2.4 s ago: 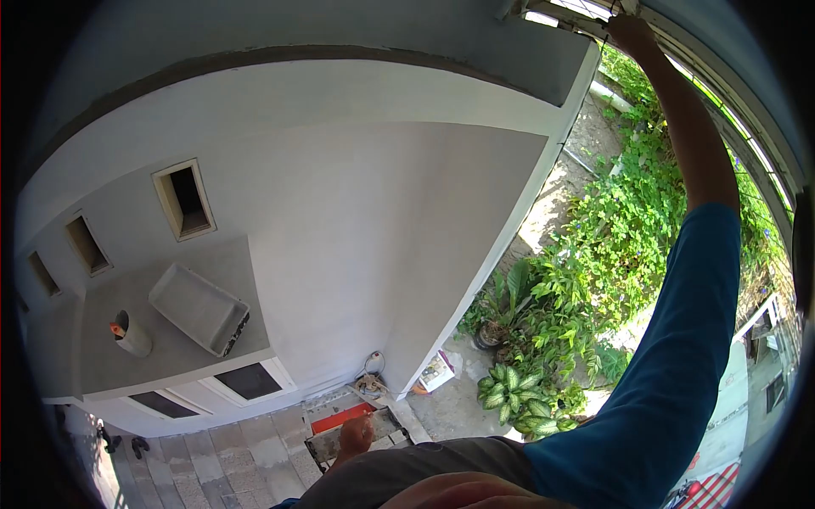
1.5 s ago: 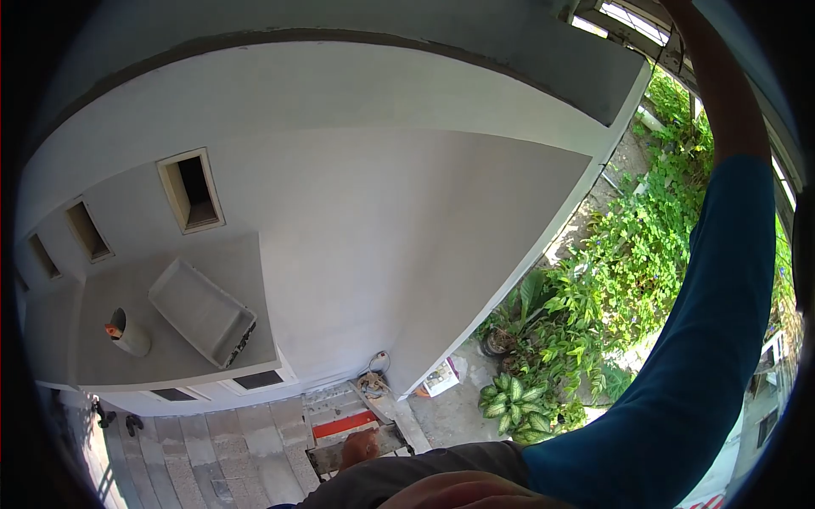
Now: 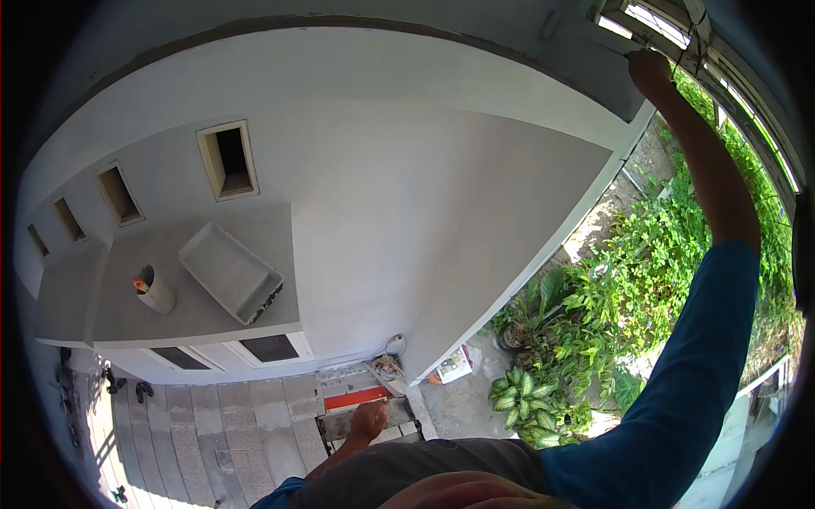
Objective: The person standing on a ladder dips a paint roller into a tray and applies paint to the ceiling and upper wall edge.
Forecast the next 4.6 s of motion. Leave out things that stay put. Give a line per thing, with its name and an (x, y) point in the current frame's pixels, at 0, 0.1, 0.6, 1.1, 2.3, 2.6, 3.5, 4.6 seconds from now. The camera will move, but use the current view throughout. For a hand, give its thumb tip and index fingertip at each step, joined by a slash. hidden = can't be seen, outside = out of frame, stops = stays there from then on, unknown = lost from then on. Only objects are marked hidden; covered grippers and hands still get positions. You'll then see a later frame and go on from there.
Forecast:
long-handled paint roller: (601, 45) (604, 46) (600, 38) (614, 30) (606, 21) (647, 49) (610, 72) (585, 71)
right hand: (639, 60)/(644, 61) (640, 59)/(645, 62) (637, 48)/(640, 48) (652, 43)/(656, 41) (657, 33)/(664, 33) (655, 59)/(670, 75) (614, 90)/(609, 92) (618, 108)/(623, 110)

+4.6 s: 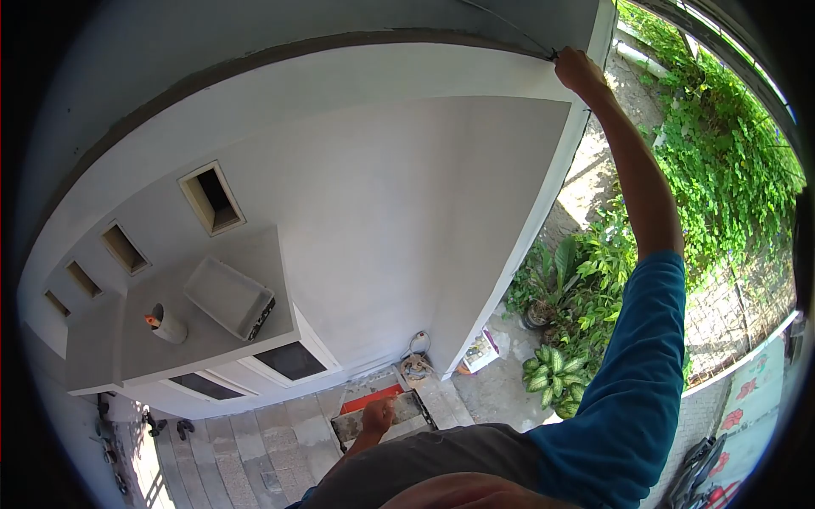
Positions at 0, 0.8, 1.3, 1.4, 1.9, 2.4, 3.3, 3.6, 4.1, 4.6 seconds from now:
long-handled paint roller: (516, 28) (526, 28) (544, 5) outside (522, 25) (534, 10) (548, 32) (528, 38) (573, 75) (316, 263)
left hand: (391, 405)/(394, 399) (375, 345)/(381, 337) (368, 361)/(375, 357) (370, 357)/(376, 352) (376, 363)/(384, 357) (370, 365)/(377, 361) (368, 374)/(375, 367) (368, 378)/(375, 371) (371, 382)/(379, 373) (372, 381)/(365, 342)
right hand: (560, 56)/(568, 57) (561, 54)/(567, 55) (555, 12)/(565, 17) outside/(564, 6) (560, 50)/(569, 57) (544, 21)/(552, 23) (563, 42)/(573, 48) (566, 56)/(576, 64) (587, 142)/(583, 139) (406, 381)/(397, 365)

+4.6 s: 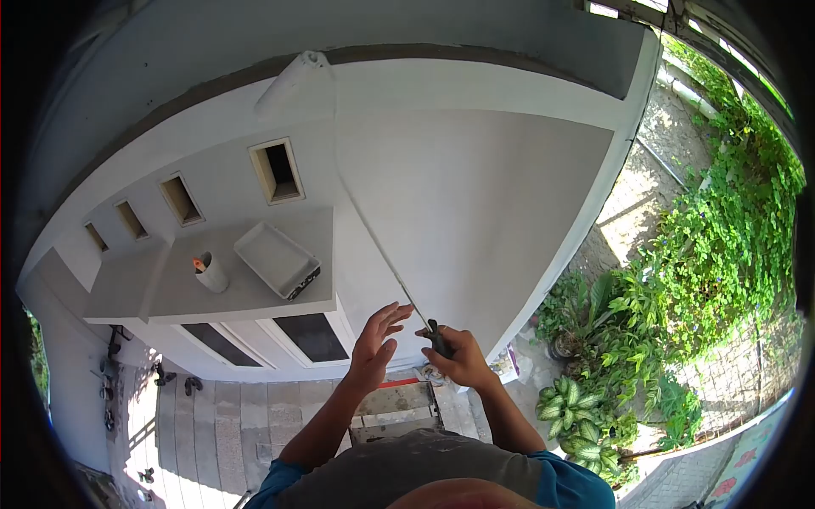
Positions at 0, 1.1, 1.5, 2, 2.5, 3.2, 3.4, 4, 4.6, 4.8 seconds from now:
long-handled paint roller: (371, 232) (324, 286) (308, 275) (309, 281) (309, 283) (319, 290) (321, 293) (323, 295) (329, 295) (334, 298)
left hand: (398, 340)/(399, 307) (352, 385)/(343, 373) (361, 405)/(350, 394) (350, 402)/(348, 394) stops
right hand: (427, 351)/(423, 335) (394, 343)/(382, 323) (354, 309)/(347, 288) (347, 307)/(341, 295) (350, 313)/(345, 302) (376, 332)/(369, 316) (382, 339)/(375, 319) (381, 337)/(375, 321) (388, 334)/(383, 321) (395, 337)/(389, 326)

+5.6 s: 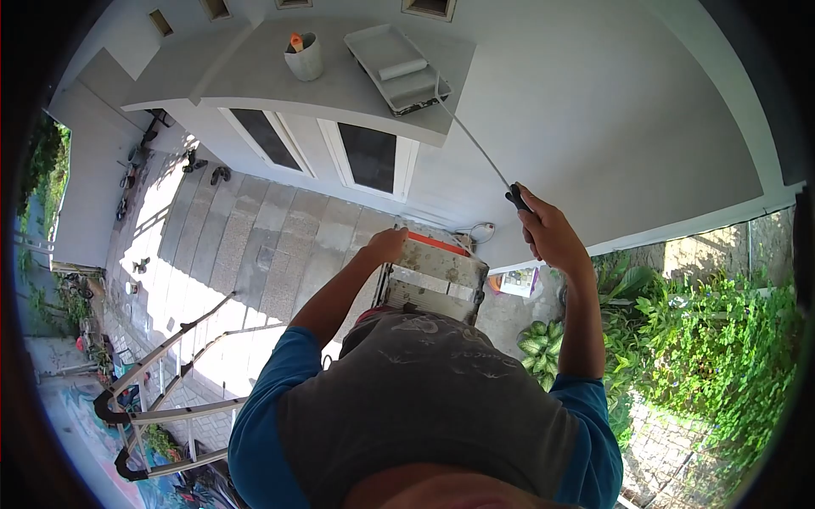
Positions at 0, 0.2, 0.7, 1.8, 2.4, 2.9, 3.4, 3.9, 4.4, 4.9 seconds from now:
long-handled paint roller: (470, 135) (455, 127) (452, 120) (458, 126) (460, 143) (463, 147) (469, 151) (472, 152) (464, 159) (470, 164)
right hand: (521, 213)/(517, 186) (505, 198)/(502, 177) (495, 186)/(494, 164) (499, 205)/(498, 184) (500, 224)/(499, 201) (487, 243)/(486, 220) (498, 252)/(501, 218) (508, 255)/(512, 221) (503, 249)/(505, 216) (505, 246)/(508, 214)

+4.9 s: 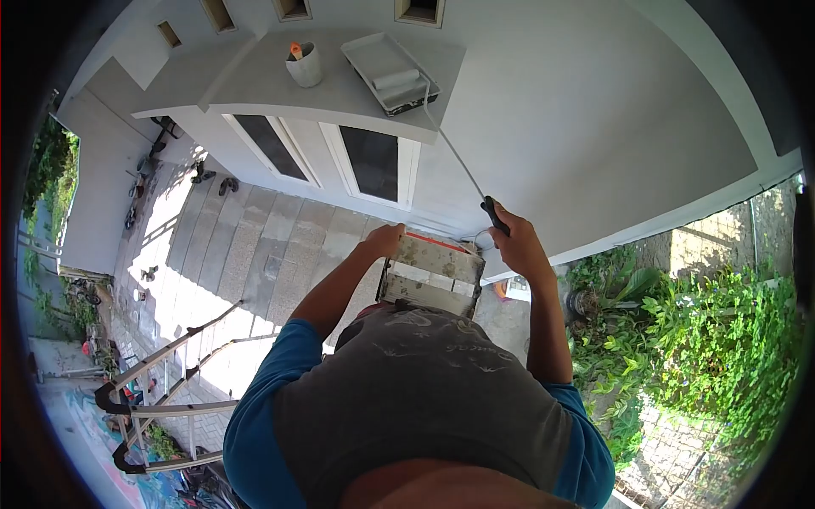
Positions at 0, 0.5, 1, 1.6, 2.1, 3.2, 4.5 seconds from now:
long-handled paint roller: (455, 153) (496, 161) (598, 237) (736, 274) hidden hidden hidden
left hand: (397, 242)/(398, 234) (398, 242)/(398, 235) (398, 244)/(395, 235) (397, 243)/(393, 236) (397, 243)/(393, 238) (459, 210)/(461, 209) (533, 95)/(554, 81)
right hand: (493, 230)/(495, 200) (520, 268)/(519, 242) (544, 352)/(547, 347) (668, 378)/(672, 364) unknown

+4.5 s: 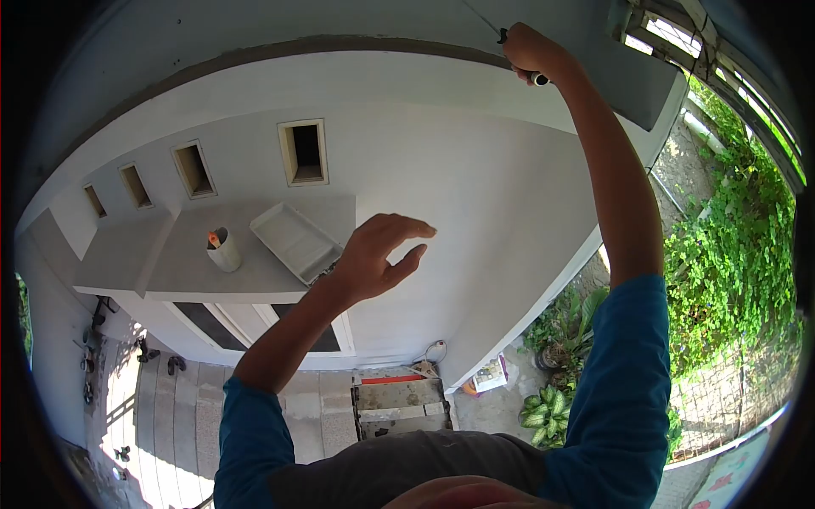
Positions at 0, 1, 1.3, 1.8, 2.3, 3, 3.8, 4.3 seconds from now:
long-handled paint roller: (492, 25) (496, 28) (503, 4) (510, 35) (510, 26) (481, 1) (452, 2) outside
left hand: (419, 250)/(431, 233) (514, 74)/(518, 55) (506, 195)/(518, 176) (438, 270)/(437, 254) (425, 290)/(424, 279) (414, 273)/(411, 261) (489, 57)/(500, 37) (493, 51)/(500, 28)
right hand: (509, 54)/(514, 63) (498, 31)/(499, 34) outside (525, 43)/(531, 47) (513, 29)/(517, 35) outside (465, 20)/(459, 25) (473, 46)/(463, 25)

